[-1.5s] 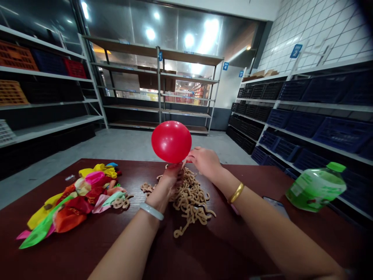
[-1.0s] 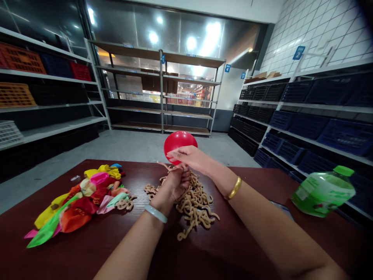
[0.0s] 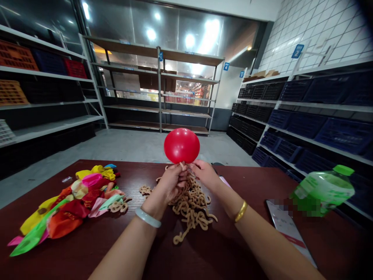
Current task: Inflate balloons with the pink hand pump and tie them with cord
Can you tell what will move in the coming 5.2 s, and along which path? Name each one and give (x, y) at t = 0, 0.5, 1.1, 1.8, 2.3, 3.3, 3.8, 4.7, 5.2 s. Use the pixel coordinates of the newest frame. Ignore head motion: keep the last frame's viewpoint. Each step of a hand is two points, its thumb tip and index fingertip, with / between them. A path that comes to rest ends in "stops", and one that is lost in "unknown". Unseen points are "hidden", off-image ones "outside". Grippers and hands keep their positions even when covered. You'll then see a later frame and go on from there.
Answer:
red inflated balloon: (182, 145) (190, 146) (191, 145) (192, 147) (196, 147) (200, 143) (191, 142) (195, 143) (198, 153)
beige cord: (189, 202) (188, 203) (190, 204) (191, 203) (192, 201) (193, 202) (193, 201) (193, 202) (183, 194)
left hand: (189, 165)/(185, 170) (191, 174)/(193, 174) (193, 175)/(196, 176) (197, 173)/(199, 174) (195, 172)/(197, 176) (198, 173)/(199, 175) (199, 171)/(200, 175) (195, 170)/(196, 177) unknown
right hand: (190, 164)/(187, 167) (194, 173)/(189, 176) (196, 172)/(195, 172) (199, 170)/(197, 168) (198, 170)/(198, 172) (198, 173)/(199, 174) (197, 171)/(198, 171) (200, 170)/(198, 169) (206, 164)/(204, 166)

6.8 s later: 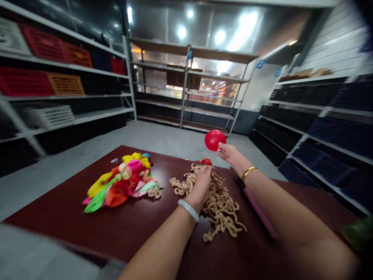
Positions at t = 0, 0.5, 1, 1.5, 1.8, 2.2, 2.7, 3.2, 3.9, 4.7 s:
peach balloon: (147, 177) (147, 177) (155, 165) (217, 171) (230, 167) (215, 164) (198, 159) (205, 163) (214, 165) (162, 142)
pink hand pump: (255, 205) (255, 205) (255, 205) (255, 205) (255, 205) (257, 199) (237, 183) (232, 188) (240, 187) (228, 182)
right hand: (216, 144)/(217, 145) (156, 178)/(161, 177) (162, 161)/(160, 161) (218, 158)/(214, 161) (229, 156)/(223, 153) (244, 195)/(250, 187) (228, 187)/(231, 174) (225, 193)/(227, 179) (227, 192)/(230, 178) (228, 195)/(231, 185)

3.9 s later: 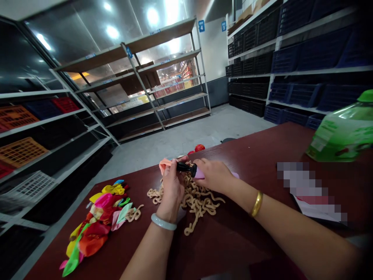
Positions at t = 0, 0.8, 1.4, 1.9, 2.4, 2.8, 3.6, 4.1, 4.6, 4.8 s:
peach balloon: (164, 165) (97, 174) (136, 165) (150, 170) (118, 169) (143, 166) (130, 160) (118, 167) (134, 165) (141, 165)
pink hand pump: (200, 171) (190, 171) (194, 174) (196, 172) (202, 168) (199, 173) stops
left hand: (176, 160)/(178, 161) (126, 163)/(127, 166) (163, 161)/(166, 166) (163, 159)/(166, 163) (143, 159)/(148, 164) (170, 162)/(175, 166) (159, 159)/(162, 164) (148, 159)/(147, 165) (163, 161)/(163, 166) (174, 161)/(174, 167)
right hand: (195, 179)/(195, 164) (199, 180)/(201, 169) (199, 183)/(197, 172) (192, 179)/(198, 169) (204, 175)/(206, 165) (195, 178)/(199, 170) (195, 183)/(199, 172) (198, 180)/(202, 171) (198, 183)/(201, 172) (194, 182)/(198, 172)

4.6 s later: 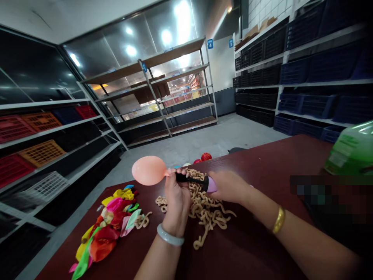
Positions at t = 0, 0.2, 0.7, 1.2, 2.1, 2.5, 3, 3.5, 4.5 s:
peach balloon: (149, 170) (156, 171) (130, 175) (155, 168) (152, 167) (134, 171) (147, 168) (136, 168) (162, 163)
left hand: (175, 168)/(175, 173) (186, 169)/(186, 174) (155, 167)/(155, 172) (186, 169)/(187, 172) (178, 170)/(180, 174) (164, 167)/(164, 172) (177, 168)/(176, 172) (166, 167)/(164, 170) (187, 169)/(189, 164)
right hand: (208, 193)/(211, 182) (205, 192)/(208, 182) (215, 188)/(218, 179) (206, 190)/(211, 180) (205, 195)/(208, 184) (210, 193)/(213, 183) (211, 195)/(213, 185) (210, 192)/(213, 183) (208, 193)/(211, 182)

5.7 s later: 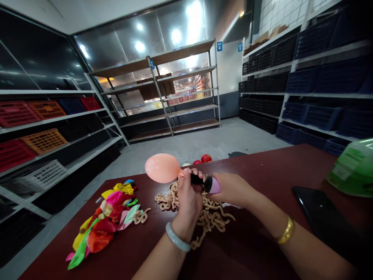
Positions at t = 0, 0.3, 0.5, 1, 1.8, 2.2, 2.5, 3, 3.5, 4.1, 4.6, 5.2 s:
peach balloon: (163, 168) (140, 167) (135, 169) (163, 167) (142, 166) (167, 168) (164, 161) (137, 170) (159, 169) (151, 172) (146, 167) (155, 171)
pink hand pump: (214, 185) (217, 183) (218, 184) (215, 184) (219, 184) (218, 191) (220, 195) (217, 190) (208, 189) (214, 189) (210, 188) (210, 189)
left hand: (190, 170)/(191, 173) (167, 164)/(166, 169) (163, 164)/(163, 169) (189, 169)/(193, 172) (163, 162)/(166, 168) (191, 170)/(193, 175) (190, 169)/(193, 175) (161, 165)/(160, 172) (184, 169)/(183, 175) (176, 168)/(176, 174) (173, 166)/(172, 172) (187, 170)/(188, 177)
right hand: (209, 195)/(212, 185) (216, 193)/(218, 184) (217, 195)/(220, 185) (210, 192)/(216, 181) (218, 198)/(219, 188) (213, 203)/(211, 196) (211, 205)/(206, 199) (216, 203)/(217, 194) (204, 200)/(206, 185) (213, 199)/(214, 188) (208, 199)/(208, 187) (206, 201)/(205, 188)

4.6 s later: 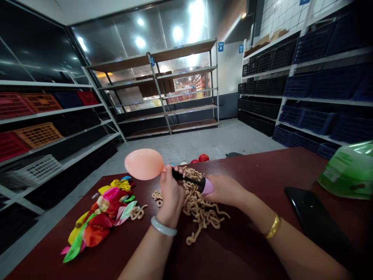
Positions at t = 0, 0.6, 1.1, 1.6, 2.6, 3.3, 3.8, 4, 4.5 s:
peach balloon: (145, 164) (153, 168) (133, 164) (156, 166) (151, 168) (148, 165) (135, 160) (119, 166) (151, 162)
left hand: (171, 164)/(170, 169) (185, 168)/(186, 174) (158, 162)/(156, 168) (187, 168)/(186, 175) (182, 168)/(187, 175) (176, 167)/(177, 173) (163, 163)/(164, 169) (154, 162)/(155, 169) (183, 168)/(186, 175)
right hand: (204, 196)/(205, 185) (202, 199)/(202, 187) (214, 200)/(213, 192) (204, 201)/(201, 190) (202, 198)/(202, 186) (207, 198)/(209, 189) (205, 192)/(210, 184) (210, 188)/(214, 181) (203, 191)/(209, 183)

